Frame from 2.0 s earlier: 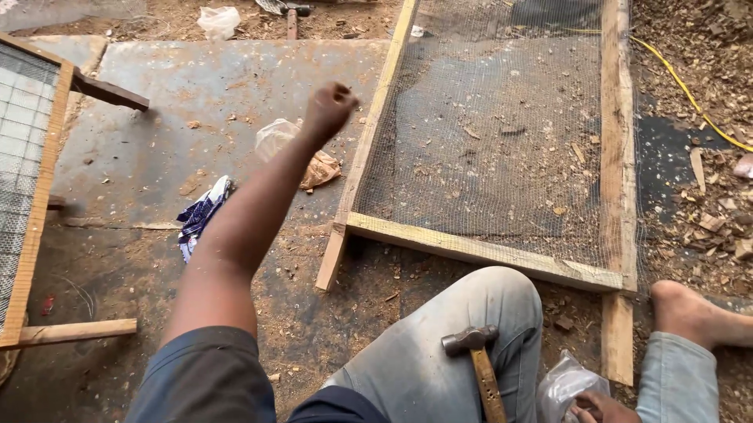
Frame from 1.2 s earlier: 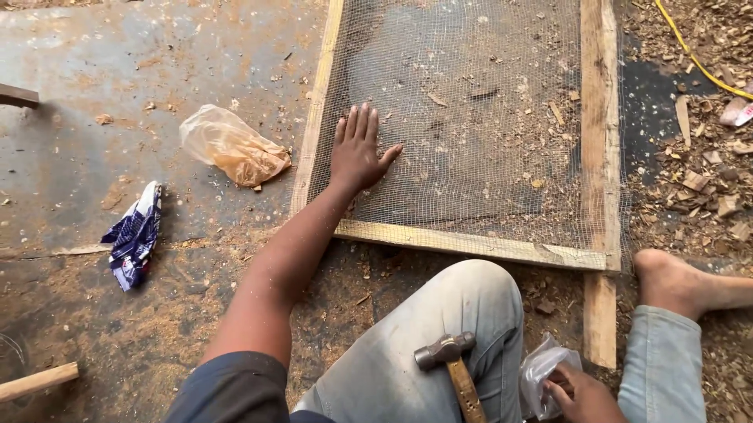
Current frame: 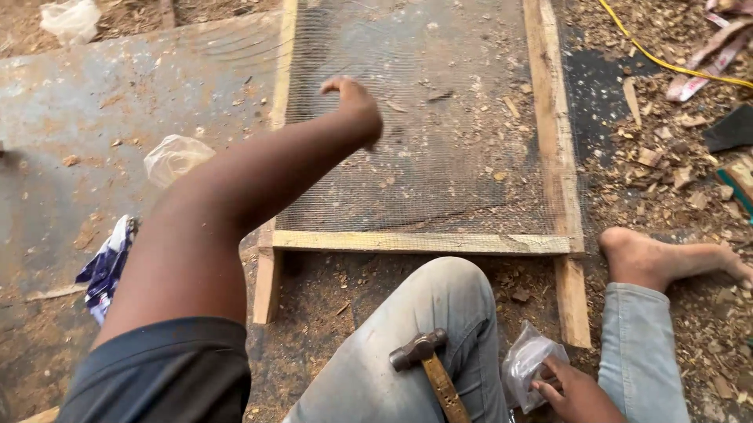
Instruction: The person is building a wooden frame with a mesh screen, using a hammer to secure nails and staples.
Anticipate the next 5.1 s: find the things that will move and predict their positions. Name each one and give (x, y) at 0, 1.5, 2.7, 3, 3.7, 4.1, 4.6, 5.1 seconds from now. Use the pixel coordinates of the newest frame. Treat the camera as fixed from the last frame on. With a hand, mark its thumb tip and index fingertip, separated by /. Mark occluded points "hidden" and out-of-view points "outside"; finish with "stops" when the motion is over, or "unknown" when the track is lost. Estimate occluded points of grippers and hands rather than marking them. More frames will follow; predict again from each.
black wire grid panel: (277, 47) (237, 63) (411, 123) (411, 116) (427, 133) (424, 150) (432, 164) (395, 138)
small clear plastic bag of nails: (531, 367) (529, 366) (531, 351) (533, 357) stops
left hand: (374, 153)/(353, 106) (261, 114)/(216, 125) (355, 231)/(317, 211) (362, 221)/(320, 205) (369, 221)/(336, 192) (337, 193)/(291, 150) (344, 206)/(303, 165) (373, 193)/(346, 140)
right hand: (538, 384)/(541, 360) (536, 387)/(545, 359) (545, 355)/(552, 329) (579, 257)/(601, 240) (581, 225)/(586, 231) (572, 239)/(577, 245) (582, 245)/(589, 245) (575, 233)/(576, 230)

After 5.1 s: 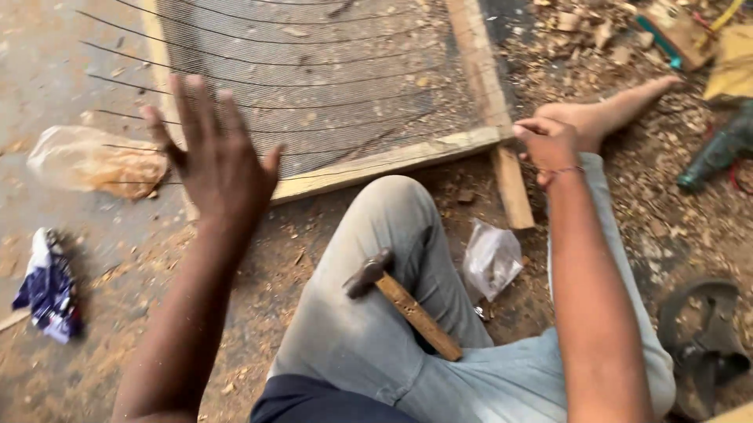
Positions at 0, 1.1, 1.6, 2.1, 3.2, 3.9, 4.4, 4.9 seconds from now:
black wire grid panel: (300, 76) (287, 88) (294, 87) (291, 82) (293, 76) (303, 87) (302, 102) (296, 112)
left hand: (281, 147)/(226, 93) (510, 137)/(511, 100) (514, 139)/(516, 104) (512, 142)/(517, 107) (509, 141)/(515, 106) (504, 133)/(518, 110) (501, 137)/(519, 111) (497, 139)/(496, 112)
right hand: (516, 130)/(517, 127) (516, 138)/(519, 137) (519, 143)/(522, 143) (517, 143)/(521, 140) (489, 272)/(483, 271) (490, 277)/(482, 272) (532, 194)/(527, 197) (507, 126)/(511, 122)

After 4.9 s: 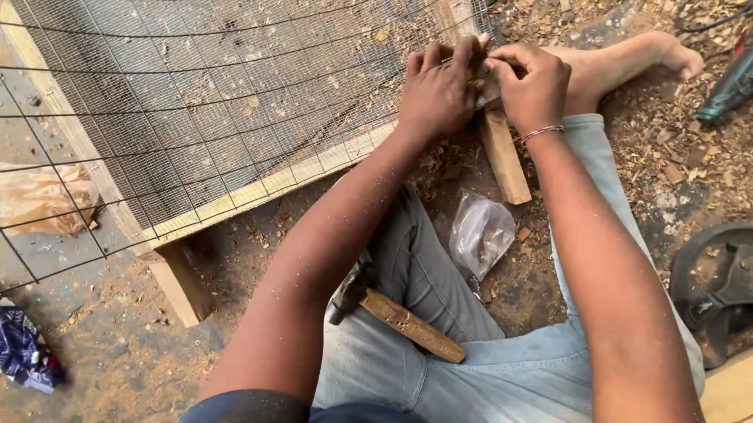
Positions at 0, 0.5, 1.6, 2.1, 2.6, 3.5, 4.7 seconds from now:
hammer with wooden handle: (398, 320) (398, 320) (415, 306) (556, 100) (556, 71) (607, 67) (532, 105)
black wire grid panel: (224, 100) (216, 92) (223, 94) (227, 100) (231, 109) (231, 117) (235, 126)
left hand: (479, 80)/(473, 43) (471, 68)/(482, 32) (485, 71)/(486, 50) (485, 71)/(489, 58) (480, 69)/(482, 59) (498, 92)/(481, 27) (499, 109)/(476, 33)
right hand: (489, 61)/(493, 54) (489, 64)/(490, 57) (427, 350)/(427, 318) (546, 163)/(583, 103) (541, 141)/(571, 64) (568, 141)/(630, 78) (526, 158)/(548, 106)

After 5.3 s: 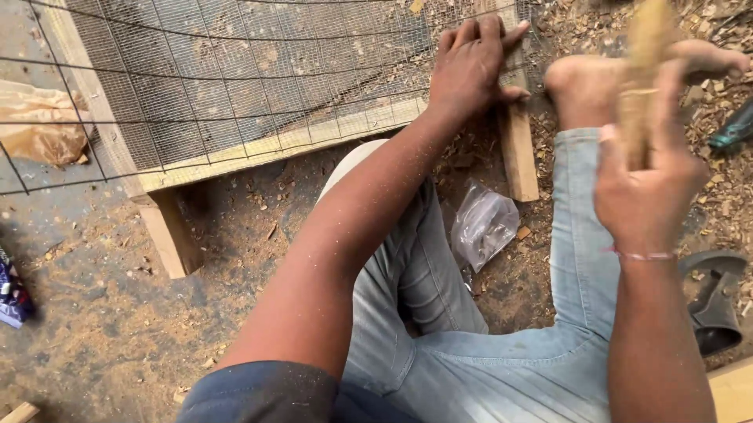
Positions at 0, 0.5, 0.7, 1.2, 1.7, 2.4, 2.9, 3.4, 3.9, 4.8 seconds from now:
hammer with wooden handle: (644, 65) (665, 82) (555, 95) (578, 113) (558, 142) (558, 142) (558, 142) (558, 142) (558, 142) (554, 132)
black wire grid panel: (247, 71) (253, 66) (245, 63) (253, 57) (258, 62) (268, 67) (267, 65) (268, 64) (262, 60) (251, 61)
small clear plastic bag of nails: (484, 224) (484, 224) (484, 224) (484, 224) (484, 224) (492, 215) (458, 236) stops
left hand: (523, 104)/(518, 15) (526, 102)/(526, 11) (518, 109)/(510, 12) (463, 95)/(475, 30) (425, 114)/(418, 49) (421, 113)/(420, 70) (418, 120)/(419, 69) (412, 122)/(406, 88) (412, 110)/(409, 95) (413, 109)/(405, 101)
right hand: (597, 134)/(648, 77) (603, 149)/(675, 108) (548, 148)/(575, 103) (561, 163)/(597, 116) (535, 211)/(529, 205) (492, 222)/(493, 218) (512, 191)/(512, 184) (418, 106)/(417, 95) (418, 104)/(414, 91) (555, 151)/(569, 133)

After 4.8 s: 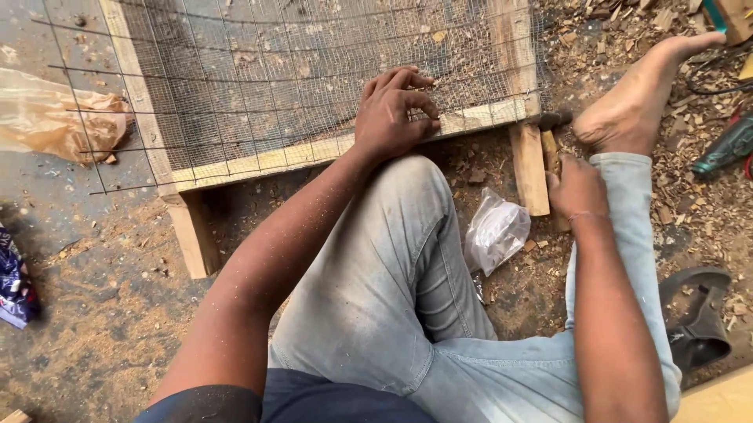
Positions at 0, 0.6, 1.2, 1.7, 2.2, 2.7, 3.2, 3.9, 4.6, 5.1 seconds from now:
hammer with wooden handle: (551, 159) (488, 152) (476, 141) (514, 133) (517, 155) (476, 157) (460, 153) (536, 129) (483, 150) (581, 149)
black wire grid panel: (294, 76) (297, 79) (304, 83) (306, 85) (305, 86) (308, 83) (311, 83) (323, 89) (312, 86) (320, 82)
left hand: (435, 128)/(429, 121) (433, 133)/(429, 126) (434, 133)/(426, 128) (435, 157)/(427, 86) (433, 150)/(420, 82) (434, 148)/(421, 85) (434, 150)/(420, 84) (436, 150)/(419, 83) (442, 158)/(425, 78) (377, 143)/(354, 91)
right hand: (551, 175)/(562, 160) (485, 191)/(512, 140) (476, 186)/(503, 134) (502, 190)/(540, 142) (494, 203)/(510, 172) (473, 195)/(492, 158) (475, 189)/(473, 161) (517, 176)/(563, 130) (483, 179)/(500, 136) (571, 175)/(597, 146)

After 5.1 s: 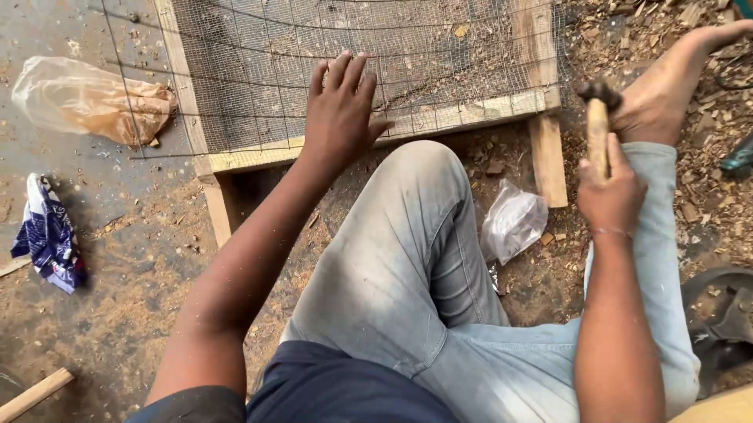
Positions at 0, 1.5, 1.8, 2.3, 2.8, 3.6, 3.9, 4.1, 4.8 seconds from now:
hammer with wooden handle: (598, 132) (550, 150) (550, 150) (550, 150) (550, 150) (550, 150) (550, 150) (550, 150) (556, 116)
small clear plastic bag of nails: (513, 222) (492, 212) (491, 213) (494, 201) stops
left hand: (390, 125)/(368, 73) (364, 137)/(368, 95) (366, 145)/(377, 96) (365, 141)/(362, 96) (357, 131)/(358, 110) (371, 130)/(365, 118) (371, 131)/(368, 119) (374, 133)/(369, 123) (374, 136)/(369, 126)
right hand: (586, 159)/(614, 129) (496, 219)/(494, 208) (500, 220)/(501, 213) (374, 121)/(375, 115) (382, 121)/(379, 114) (374, 125)/(371, 116) (430, 120)/(423, 104) (579, 126)/(587, 114) (525, 141)/(563, 106)

